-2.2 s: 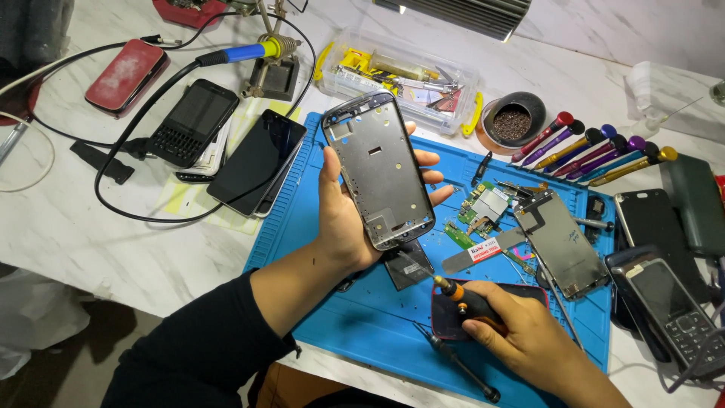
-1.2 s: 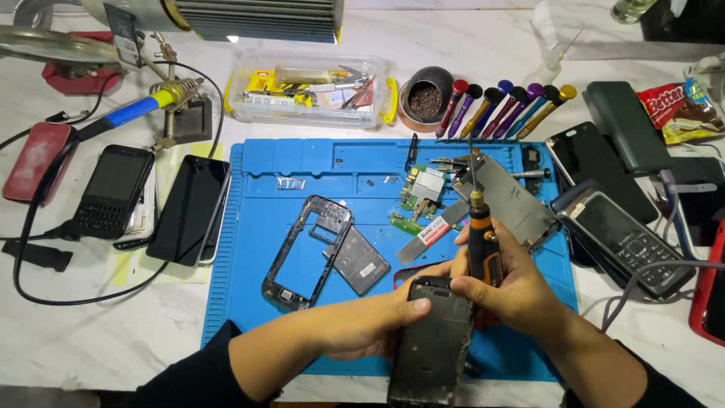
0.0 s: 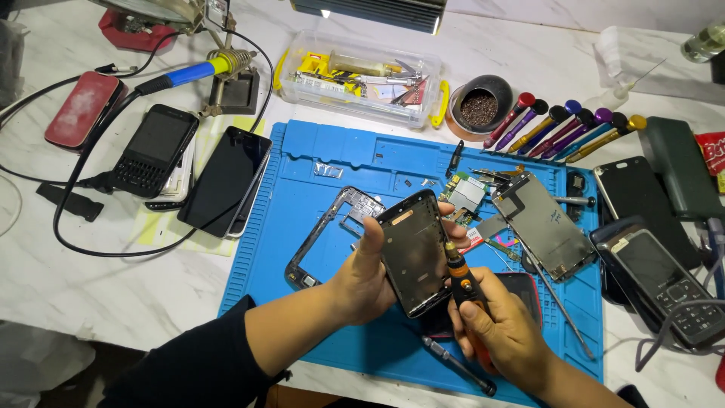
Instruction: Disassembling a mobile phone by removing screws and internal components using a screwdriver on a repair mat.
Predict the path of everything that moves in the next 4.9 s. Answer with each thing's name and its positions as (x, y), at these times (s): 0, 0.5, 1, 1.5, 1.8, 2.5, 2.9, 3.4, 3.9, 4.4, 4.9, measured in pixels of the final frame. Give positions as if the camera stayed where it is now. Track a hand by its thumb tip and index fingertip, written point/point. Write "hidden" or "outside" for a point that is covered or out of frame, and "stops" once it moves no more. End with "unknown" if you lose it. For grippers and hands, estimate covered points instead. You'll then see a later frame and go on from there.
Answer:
left hand: (367, 221)/(449, 212) (357, 216)/(453, 213) (363, 221)/(453, 217) (365, 221)/(453, 217) (363, 221)/(455, 219) (366, 222)/(454, 219) (367, 222)/(456, 220) (368, 218)/(456, 220) (364, 205)/(454, 216) stops

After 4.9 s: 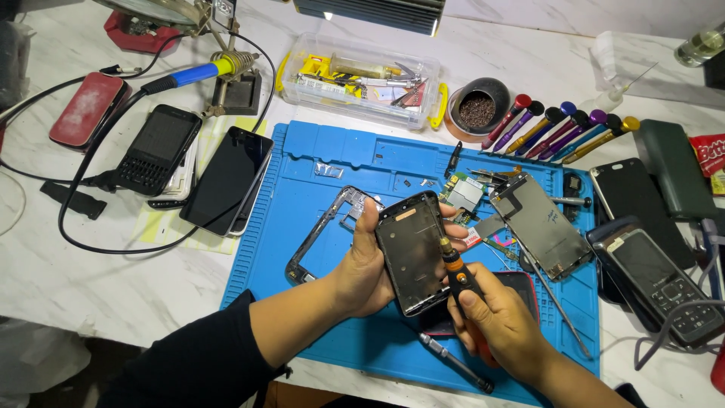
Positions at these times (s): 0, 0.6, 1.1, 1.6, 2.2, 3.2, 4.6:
black phone chassis with metal plate: (415, 253) (414, 252) (414, 253) (411, 252) (396, 231) (409, 252) (413, 256)
left hand: (366, 201)/(454, 215) (364, 202)/(453, 213) (364, 200)/(454, 213) (361, 197)/(446, 213) (332, 174)/(421, 188) (355, 203)/(443, 213) (366, 210)/(445, 217)
right hand: (461, 291)/(443, 290) (459, 291)/(441, 288) (460, 290)/(440, 287) (459, 293)/(448, 296) (463, 297)/(444, 292) (460, 291)/(447, 290) (450, 304)/(435, 290)

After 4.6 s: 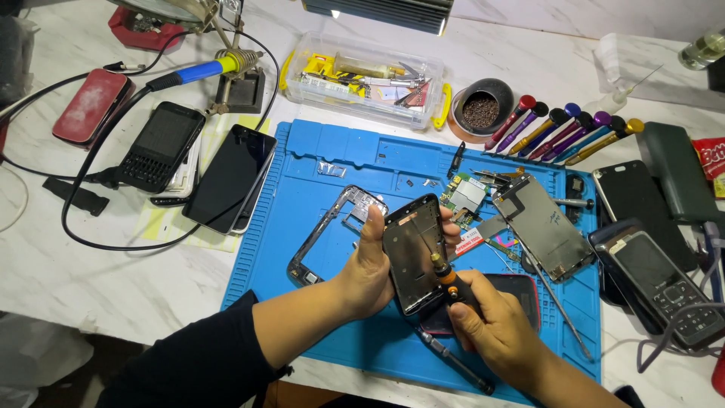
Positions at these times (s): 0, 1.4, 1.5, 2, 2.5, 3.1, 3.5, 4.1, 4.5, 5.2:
black phone chassis with metal plate: (417, 255) (418, 259) (419, 259) (418, 256) (419, 261) (418, 262) (418, 261) (417, 259) (415, 256) (400, 247)
orange and black electric screwdriver: (458, 294) (458, 285) (458, 285) (465, 279) (456, 291) (457, 290) (458, 286) (458, 285) (458, 283) (610, 232)
left hand: (370, 209)/(449, 216) (372, 210)/(453, 220) (371, 209)/(456, 218) (369, 208)/(451, 215) (371, 214)/(456, 221) (372, 215)/(454, 220) (371, 214)/(454, 220) (369, 213)/(450, 217) (366, 209)/(450, 216) (332, 202)/(426, 207)
right hand: (453, 303)/(438, 290) (456, 294)/(446, 297) (457, 295)/(448, 299) (462, 288)/(449, 289) (453, 301)/(438, 292) (453, 299)/(439, 286) (456, 295)/(442, 291) (456, 295)/(445, 296) (456, 293)/(447, 294) (617, 231)/(597, 223)

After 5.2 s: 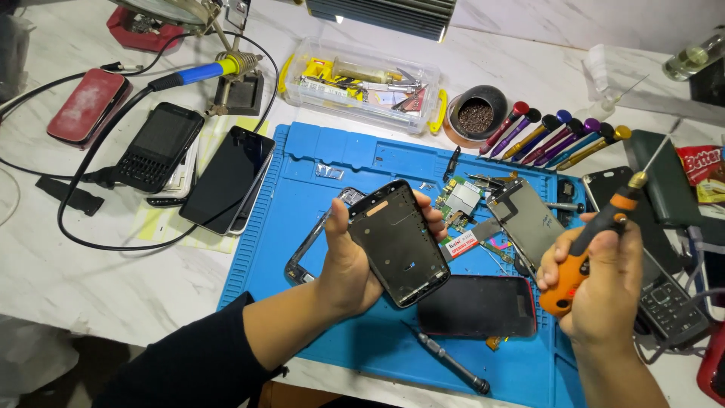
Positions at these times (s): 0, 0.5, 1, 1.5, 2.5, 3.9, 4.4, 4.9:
black phone chassis with metal plate: (399, 244) (411, 251) (415, 255) (415, 255) (414, 257) (413, 253) (415, 259) (415, 260)
orange and black electric screwdriver: (600, 230) (448, 294) (449, 288) (449, 290) (455, 283) (448, 292) (439, 297) (439, 298)
left hand: (333, 200)/(424, 205) (359, 205)/(442, 210) (366, 211)/(447, 216) (368, 212)/(447, 217) (367, 214)/(449, 218) (376, 201)/(439, 201) (368, 203)/(443, 212) (366, 202)/(444, 214)
right hand: (607, 229)/(588, 221) (446, 308)/(437, 264) (449, 302)/(436, 259) (446, 303)/(436, 258) (453, 295)/(437, 257) (449, 312)/(442, 259) (441, 313)/(431, 266) (440, 315)/(431, 268)

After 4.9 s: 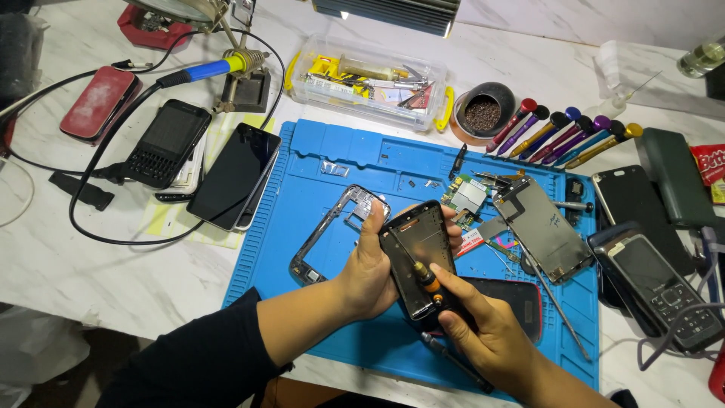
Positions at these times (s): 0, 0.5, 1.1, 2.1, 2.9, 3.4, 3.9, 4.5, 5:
black phone chassis with metal plate: (419, 261) (421, 264) (422, 265) (421, 266) (414, 263) (307, 274) (300, 273) (419, 259) (426, 260)
orange and black electric screwdriver: (443, 299) (442, 304) (445, 299) (445, 299) (443, 295) (350, 302) (344, 298) (449, 289) (453, 291)
left hand: (372, 202)/(450, 214) (374, 203)/(456, 217) (377, 204)/(455, 219) (378, 202)/(456, 219) (366, 204)/(442, 216) (219, 255)/(315, 225) (212, 252)/(306, 224) (368, 204)/(444, 214) (380, 205)/(452, 217)
right hand: (444, 316)/(436, 268) (442, 322)/(431, 274) (446, 316)/(436, 268) (445, 317)/(437, 269) (442, 309)/(430, 264) (357, 320)/(329, 279) (351, 315)/(323, 273) (451, 307)/(442, 259) (454, 309)/(448, 261)

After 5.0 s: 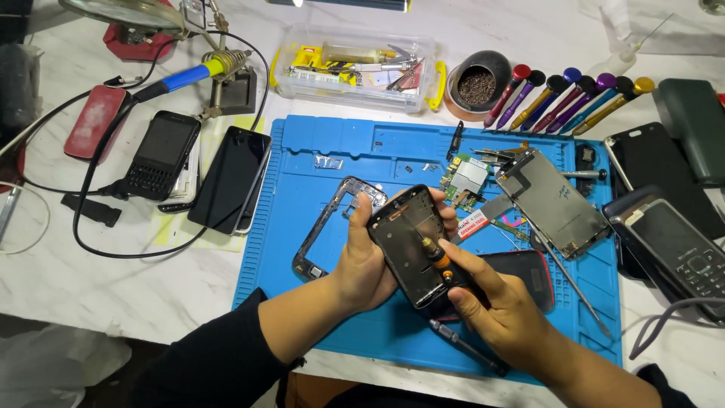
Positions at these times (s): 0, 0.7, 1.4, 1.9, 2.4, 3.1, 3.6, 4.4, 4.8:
orange and black electric screwdriver: (453, 274) (452, 273) (446, 288) (453, 276) stops
right hand: (454, 293)/(446, 243) (454, 293)/(444, 243) (447, 306)/(432, 257) (454, 294)/(443, 244) stops

